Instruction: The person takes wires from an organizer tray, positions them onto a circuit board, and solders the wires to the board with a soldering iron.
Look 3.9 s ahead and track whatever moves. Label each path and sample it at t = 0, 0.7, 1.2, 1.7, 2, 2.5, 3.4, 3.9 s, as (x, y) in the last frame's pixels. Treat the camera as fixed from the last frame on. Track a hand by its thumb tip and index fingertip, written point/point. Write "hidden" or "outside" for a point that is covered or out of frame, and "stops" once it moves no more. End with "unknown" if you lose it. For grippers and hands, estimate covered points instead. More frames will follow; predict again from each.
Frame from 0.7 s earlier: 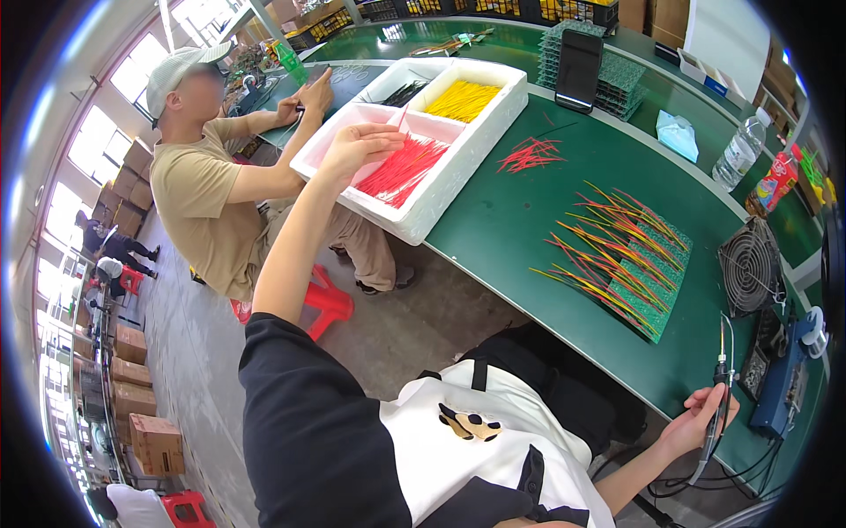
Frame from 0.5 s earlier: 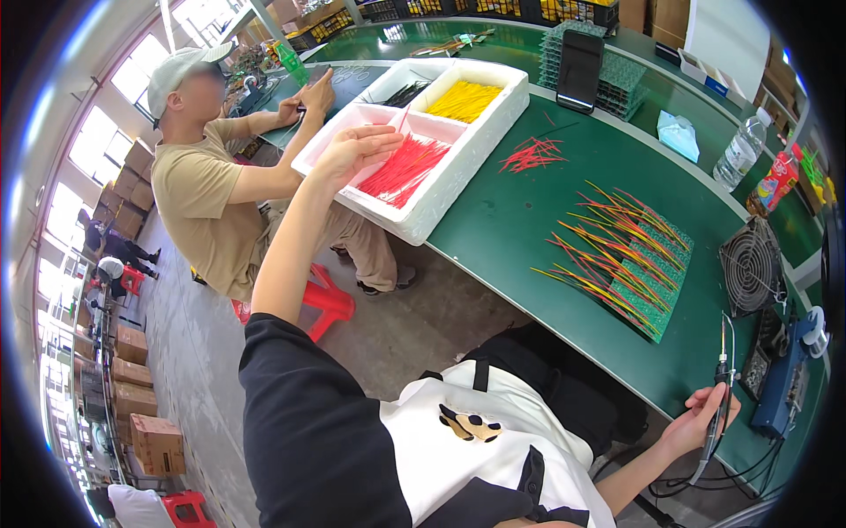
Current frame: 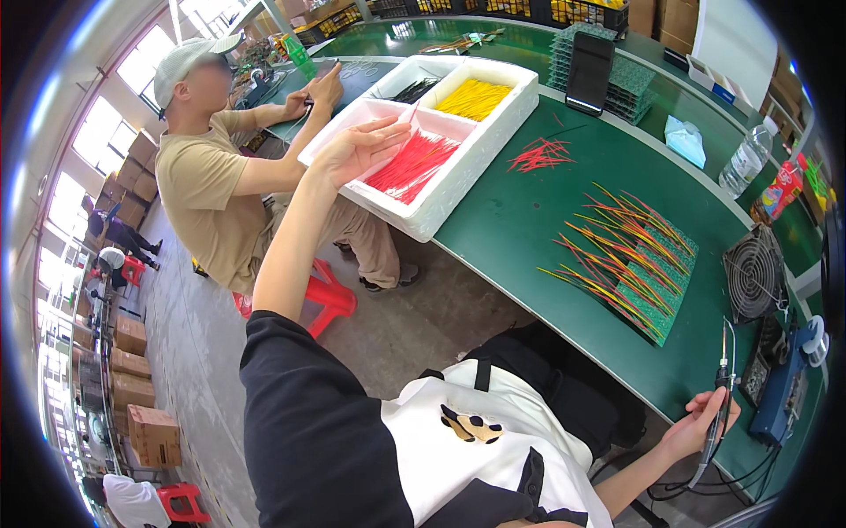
soldering iron: (722, 404) (723, 400) (725, 401) (724, 399) (726, 397) (725, 399) (729, 382) (719, 395)
left hand: (384, 137)/(399, 121) (402, 113)/(425, 42) (425, 123)/(438, 31) unknown

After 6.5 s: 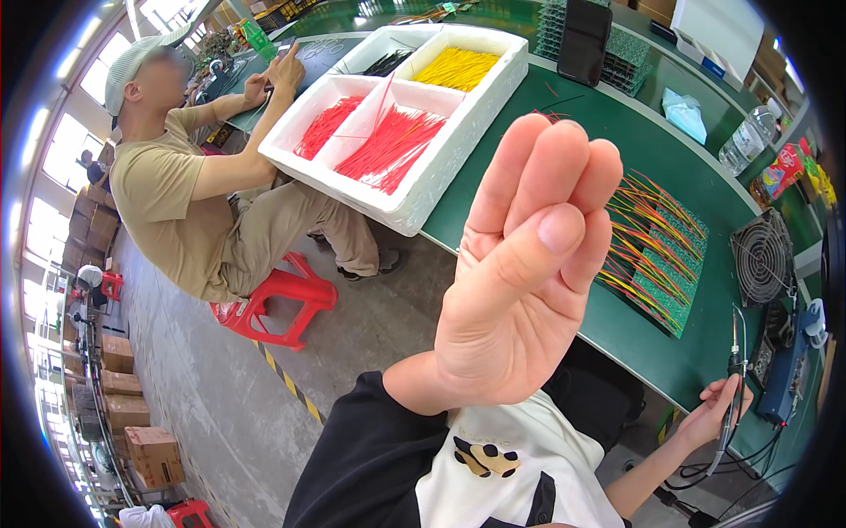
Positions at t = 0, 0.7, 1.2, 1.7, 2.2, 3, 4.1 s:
soldering iron: (734, 385) (776, 457) (802, 367) stops
left hand: (555, 238)/(520, 107) (677, 357)/(708, 283) (712, 366)/(723, 322) (706, 378)/(724, 324) (683, 421)/(722, 354) (670, 431)/(727, 371) (671, 428)/(724, 374)
right hand: (737, 378)/(734, 380) (779, 441)/(777, 442) (795, 344)/(794, 349) (771, 366)/(774, 368) (691, 419)/(717, 432) stops

